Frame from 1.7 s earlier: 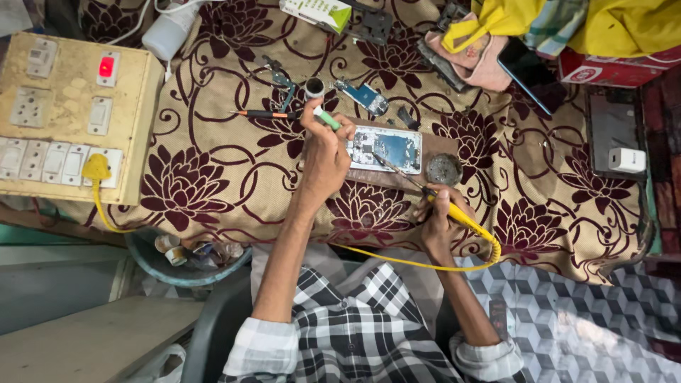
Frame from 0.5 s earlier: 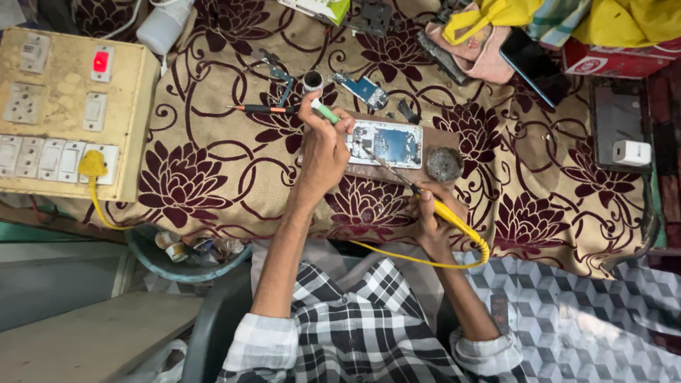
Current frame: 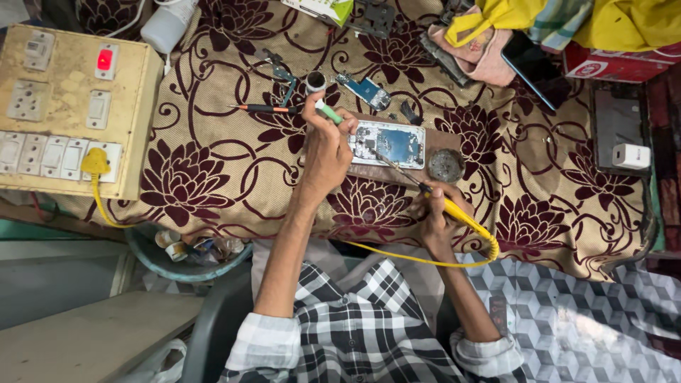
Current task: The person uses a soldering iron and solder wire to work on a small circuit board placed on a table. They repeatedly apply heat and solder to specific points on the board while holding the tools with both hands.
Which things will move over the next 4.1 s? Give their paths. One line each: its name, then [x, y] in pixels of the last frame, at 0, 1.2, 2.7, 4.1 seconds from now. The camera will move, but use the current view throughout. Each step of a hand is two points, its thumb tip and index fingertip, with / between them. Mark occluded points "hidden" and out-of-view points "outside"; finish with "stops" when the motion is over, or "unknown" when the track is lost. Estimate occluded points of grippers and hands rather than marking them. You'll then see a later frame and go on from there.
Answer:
yellow soldering iron: [437, 199] [434, 195] [446, 193] [465, 196]
green tool with white cap: [332, 114] [330, 111] [325, 114] [364, 134]
opened white phone with circuit board: [386, 145] [386, 145] [386, 145] [376, 127]
left hand: [338, 124]/[329, 96] [338, 120]/[328, 96] [336, 122]/[323, 96] [367, 141]/[355, 149]
right hand: [439, 190]/[428, 185] [433, 185]/[425, 179] [445, 183]/[435, 181] [475, 189]/[462, 177]

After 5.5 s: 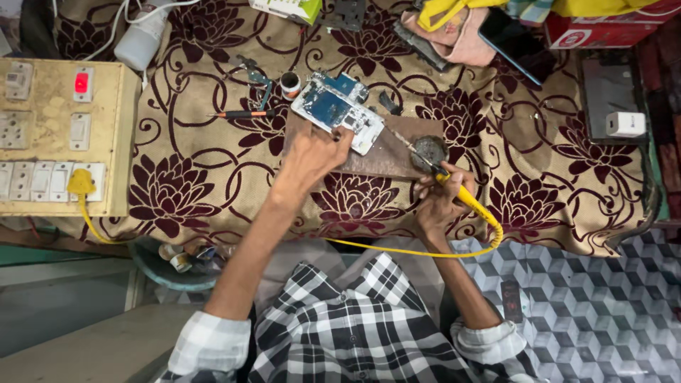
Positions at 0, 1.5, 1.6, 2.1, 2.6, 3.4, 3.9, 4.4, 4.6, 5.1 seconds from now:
opened white phone with circuit board: [337, 114] [349, 138] stops
left hand: [321, 128]/[332, 125] [339, 113]/[312, 77] [337, 116]/[315, 81] [334, 114]/[318, 82] [339, 121]/[332, 91] [338, 127]/[330, 95] [338, 131]/[333, 97] [332, 129]/[325, 97] stops
right hand: [459, 176]/[446, 167] [449, 170]/[435, 170] [449, 169]/[434, 170] [451, 170]/[437, 170] [449, 172]/[437, 174] [452, 172]/[438, 173] [448, 171]/[435, 171] [447, 174]/[434, 176] [443, 172]/[430, 174] [447, 174]/[434, 179]

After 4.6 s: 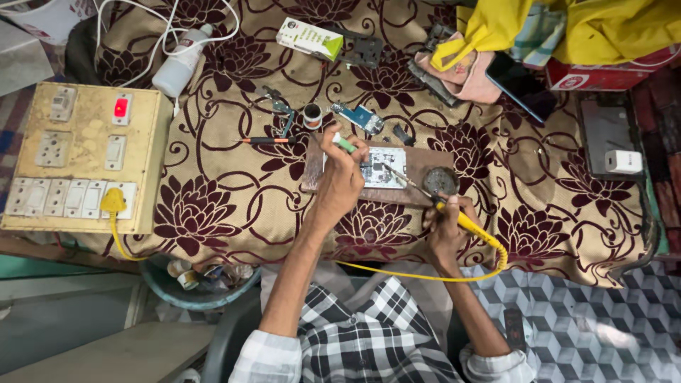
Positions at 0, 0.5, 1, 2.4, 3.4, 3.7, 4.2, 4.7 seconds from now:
right hand: [454, 199]/[441, 200] [457, 201]/[444, 205] [457, 201]/[444, 204] [452, 203]/[440, 201] [443, 199]/[429, 199] [440, 204]/[430, 200] [454, 205]/[439, 202] [461, 194]/[458, 198]

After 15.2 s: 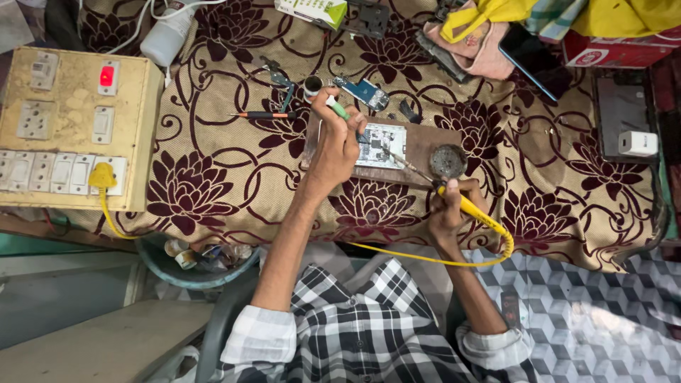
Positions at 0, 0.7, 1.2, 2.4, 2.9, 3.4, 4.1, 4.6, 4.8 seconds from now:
left hand: [345, 121]/[342, 95] [345, 124]/[339, 93] [346, 122]/[340, 94] [348, 124]/[339, 93] [349, 121]/[341, 93] [348, 128]/[339, 96] [352, 124]/[340, 96] [344, 128]/[328, 97] [353, 118]/[343, 94]

